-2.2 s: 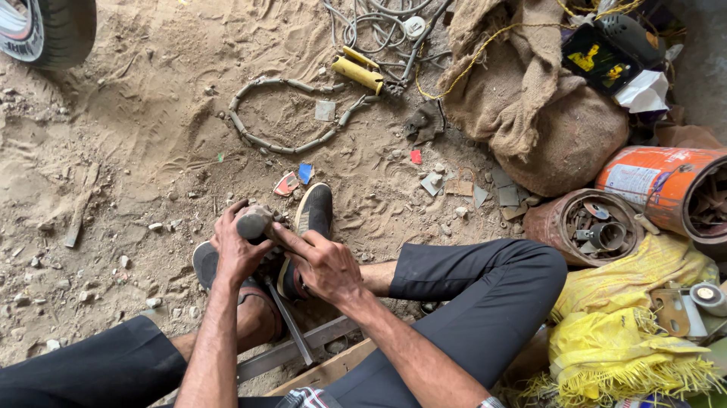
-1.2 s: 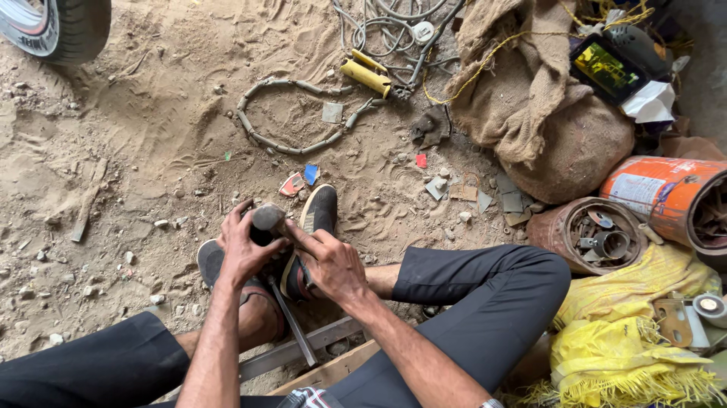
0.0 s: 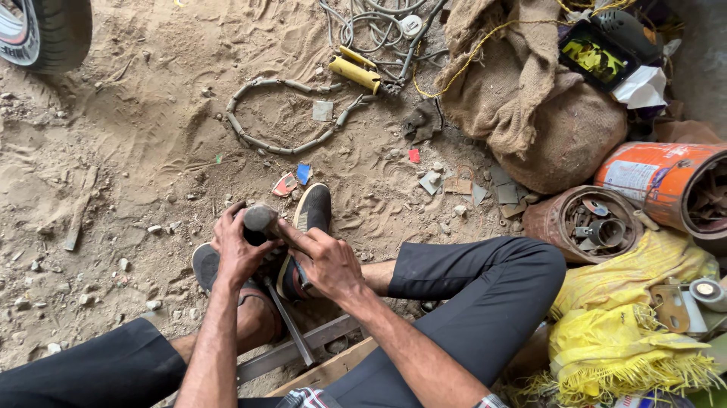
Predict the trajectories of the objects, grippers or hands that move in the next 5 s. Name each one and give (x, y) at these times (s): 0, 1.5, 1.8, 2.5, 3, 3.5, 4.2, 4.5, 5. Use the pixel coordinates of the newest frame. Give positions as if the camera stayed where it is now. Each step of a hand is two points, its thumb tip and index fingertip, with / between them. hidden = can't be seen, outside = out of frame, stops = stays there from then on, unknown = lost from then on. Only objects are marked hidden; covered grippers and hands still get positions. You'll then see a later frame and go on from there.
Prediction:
ball-peen hammer with wooden handle: (283, 231) (287, 232) (284, 236) (278, 237) (283, 231) (289, 232) (309, 219) stops
metal ring bushing: (254, 233) (254, 234) (256, 236) (256, 235) (257, 235) (255, 234) (229, 214) stops
left hand: (283, 246)/(255, 211) (281, 240)/(261, 215) (279, 247)/(260, 217) (279, 248)/(259, 217) (283, 247)/(257, 212) (276, 248)/(258, 216) (237, 203)/(229, 199) (231, 204)/(224, 194) (231, 204)/(218, 185)
right hand: (294, 254)/(283, 221) (295, 254)/(282, 220) (294, 258)/(281, 225) (288, 256)/(276, 224) (298, 254)/(285, 221) (302, 253)/(291, 224) (317, 241)/(315, 211) stops

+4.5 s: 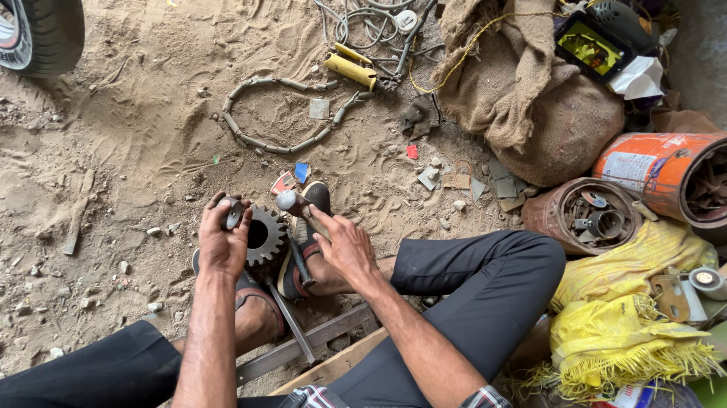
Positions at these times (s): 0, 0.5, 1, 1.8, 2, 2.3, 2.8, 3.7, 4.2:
ball-peen hammer with wooden handle: (308, 214) (308, 214) (307, 214) (307, 219) (309, 217) (315, 214) (294, 222) (285, 232) (286, 230)
metal ring bushing: (231, 213) (227, 215) (237, 217) (253, 202) (255, 202) (261, 210) (257, 229) stops
left hand: (227, 204)/(219, 193) (228, 203)/(214, 184) (260, 210)/(232, 186) (280, 203)/(222, 172) (283, 209)/(235, 174) (283, 219)/(256, 192) (283, 235)/(261, 211) (278, 238)/(256, 210) (285, 239)/(261, 210)
right hand: (315, 237)/(314, 207) (315, 236)/(313, 206) (314, 237)/(312, 204) (313, 235)/(315, 204) (315, 233)/(319, 203) (313, 226)/(321, 216) (296, 239)/(305, 222) (284, 248)/(289, 219) (286, 247)/(292, 220)

